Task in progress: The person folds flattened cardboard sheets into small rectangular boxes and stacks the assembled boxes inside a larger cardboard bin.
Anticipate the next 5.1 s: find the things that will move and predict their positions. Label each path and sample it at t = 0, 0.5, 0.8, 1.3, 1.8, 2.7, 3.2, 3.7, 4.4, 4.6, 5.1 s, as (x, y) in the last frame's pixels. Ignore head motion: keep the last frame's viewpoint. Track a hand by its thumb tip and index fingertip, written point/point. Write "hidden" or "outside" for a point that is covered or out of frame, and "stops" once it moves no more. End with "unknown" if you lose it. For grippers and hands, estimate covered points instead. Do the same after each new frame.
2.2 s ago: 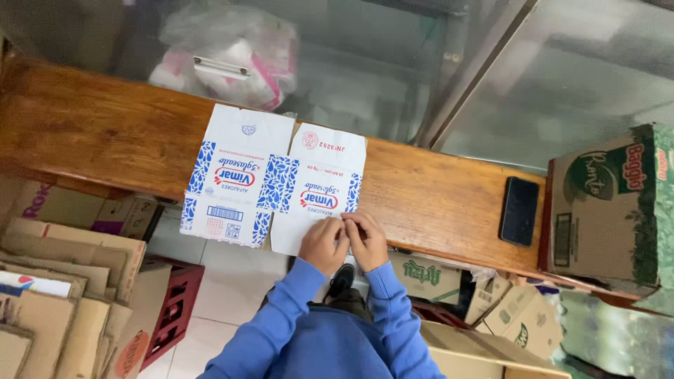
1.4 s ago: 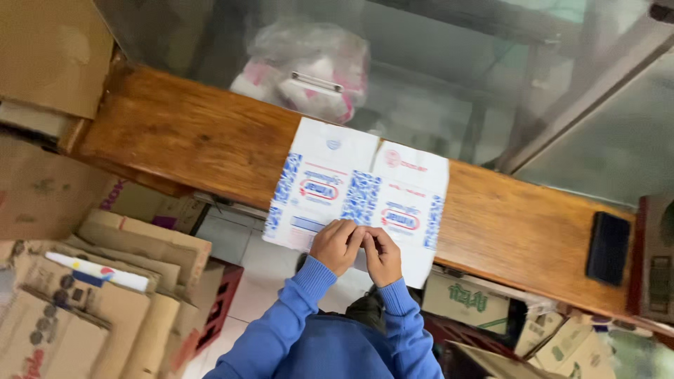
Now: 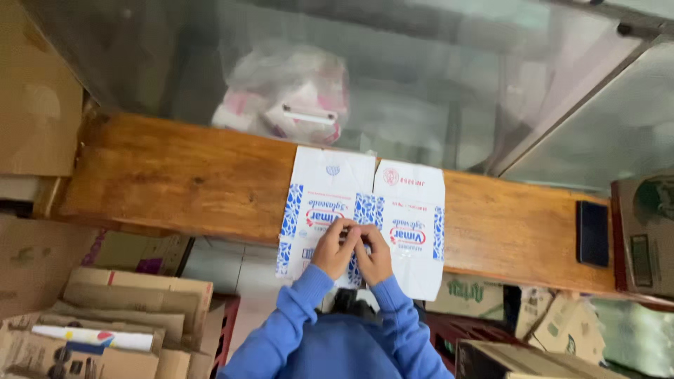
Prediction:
white and blue Vimar cardboard box: (363, 221) (363, 221) (363, 221) (363, 221) (373, 217) (371, 214) (365, 206) (337, 202) (377, 193) (374, 190) (380, 188)
left hand: (356, 222)/(357, 222) (213, 146)/(245, 126) (357, 174)/(372, 158) (368, 183)/(367, 181) (337, 187)/(320, 168) (310, 160)/(282, 151) (275, 154)/(277, 159) (296, 141)/(274, 140) (294, 133)/(295, 131) (309, 128)/(306, 132) (335, 124)/(331, 127)
right hand: (355, 228)/(350, 228) (552, 224)/(553, 190) (382, 269)/(386, 258) (342, 237)/(337, 188) (387, 200)/(410, 176) (436, 172)/(462, 167) (494, 172)/(478, 164) (417, 236)/(421, 197) (467, 180)/(484, 154) (391, 248)/(413, 163) (353, 215)/(377, 165)

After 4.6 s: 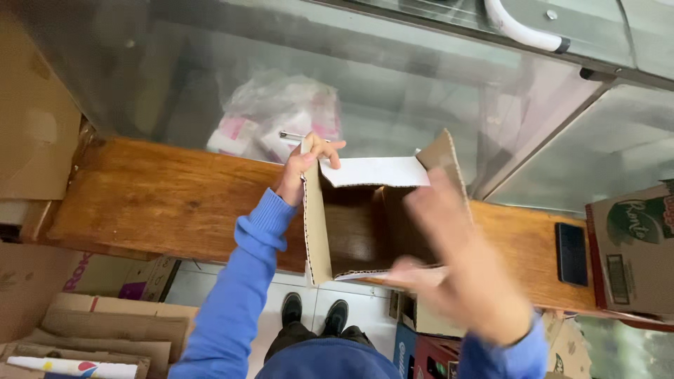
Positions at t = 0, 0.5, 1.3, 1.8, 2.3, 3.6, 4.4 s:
white and blue Vimar cardboard box: (377, 214) (382, 212) (368, 220) (346, 222) stops
left hand: (316, 156)/(312, 158) (339, 151)/(335, 154) (374, 183)/(377, 174) (354, 211)/(358, 183) (369, 224)/(368, 178) (372, 202)/(369, 191) (371, 213)/(344, 211)
right hand: (399, 270)/(419, 189) (356, 239)/(378, 190) (382, 222)/(412, 176) (372, 226)/(385, 182) (384, 227)/(397, 183) (356, 243)/(355, 223) (344, 255)/(347, 230)

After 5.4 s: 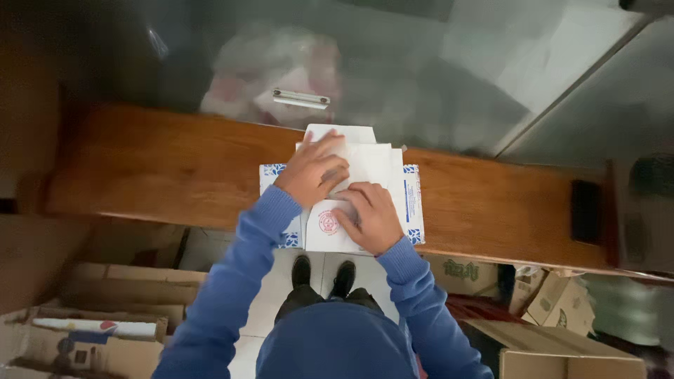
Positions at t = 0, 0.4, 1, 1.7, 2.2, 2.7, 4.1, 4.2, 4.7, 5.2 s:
white and blue Vimar cardboard box: (345, 193) (345, 198) (364, 199) (367, 169) (370, 169) (377, 170) (355, 170) (357, 169) (351, 175) (348, 177)
left hand: (350, 176)/(344, 166) (326, 168)/(298, 143) (295, 154)/(307, 147) (330, 222)/(290, 160) (329, 199)/(306, 191) (335, 202)/(352, 186) (354, 123)/(351, 110) (355, 122)/(351, 112) (362, 174)/(347, 168) (349, 153)/(325, 158)
right hand: (335, 213)/(339, 194) (366, 187)/(399, 165) (449, 181)/(415, 169) (446, 213)/(432, 176) (331, 213)/(373, 127) (350, 196)/(365, 162) (388, 187)/(379, 155) (377, 188)/(367, 161) (341, 197)/(331, 164) (354, 195)/(353, 198)

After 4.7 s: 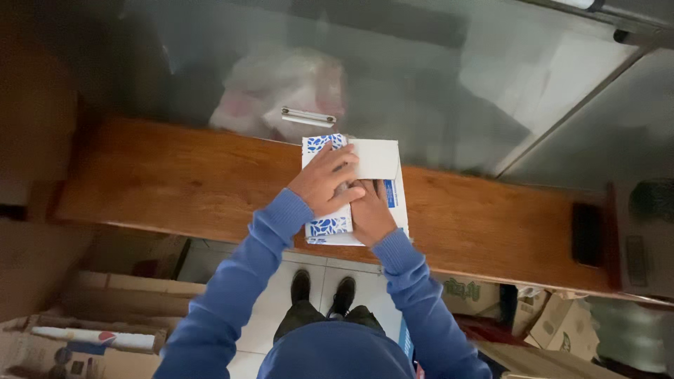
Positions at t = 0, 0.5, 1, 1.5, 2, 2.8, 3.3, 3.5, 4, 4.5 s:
white and blue Vimar cardboard box: (354, 191) (350, 194) (351, 195) (352, 191) (360, 194) (351, 212) (358, 191) (356, 195) stops
left hand: (365, 191)/(351, 184) (353, 170)/(329, 174) (363, 182)/(348, 169) (337, 189)/(311, 146) (343, 192)/(305, 142) (331, 181)/(311, 168) (284, 187)/(298, 178) (312, 198)/(299, 178) (298, 178)/(304, 167) (311, 195)/(297, 173)
right hand: (344, 212)/(335, 179) (356, 211)/(356, 213) (344, 218)/(348, 208) (384, 211)/(395, 184) (395, 211)/(410, 187) (377, 201)/(386, 204) (442, 211)/(422, 199) (418, 208)/(414, 199) (408, 204)/(408, 183) (402, 217)/(415, 196)

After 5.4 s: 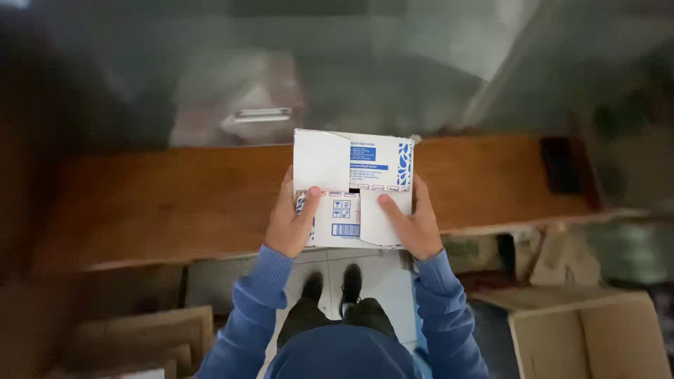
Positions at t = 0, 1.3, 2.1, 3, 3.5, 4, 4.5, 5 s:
white and blue Vimar cardboard box: (353, 191) outside outside outside outside hidden hidden hidden
left hand: (321, 180)/(299, 161) (590, 364)/(574, 342) (570, 362)/(558, 342) (536, 270)/(546, 254) (361, 231)/(364, 227) (321, 233)/(324, 231) (200, 351)/(217, 359) outside
right hand: (376, 194)/(408, 170) outside outside (513, 259)/(507, 268) (367, 236)/(363, 231) (333, 222)/(336, 230) (208, 335)/(214, 333) outside

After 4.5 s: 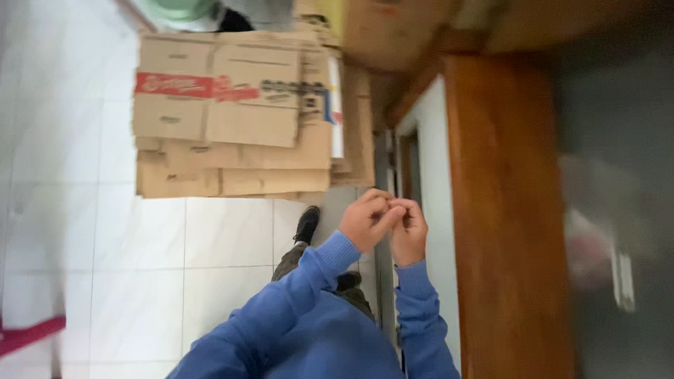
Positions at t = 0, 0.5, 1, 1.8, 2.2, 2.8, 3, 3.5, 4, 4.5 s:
flattened brown carton with red Triple label: (216, 92) (216, 92) (230, 102) (270, 116) (364, 147) outside outside outside outside outside
left hand: (399, 207)/(383, 218) (261, 143)/(258, 135) (198, 111)/(154, 109) (201, 111)/(185, 117) (289, 91)/(281, 95) (573, 267)/(589, 246) (617, 304)/(628, 280) outside outside (546, 375)/(520, 364)
right hand: (397, 204)/(390, 205) (283, 142)/(295, 126) (294, 120)/(328, 113) (357, 141)/(372, 126) (440, 237)/(443, 216) outside outside outside outside outside

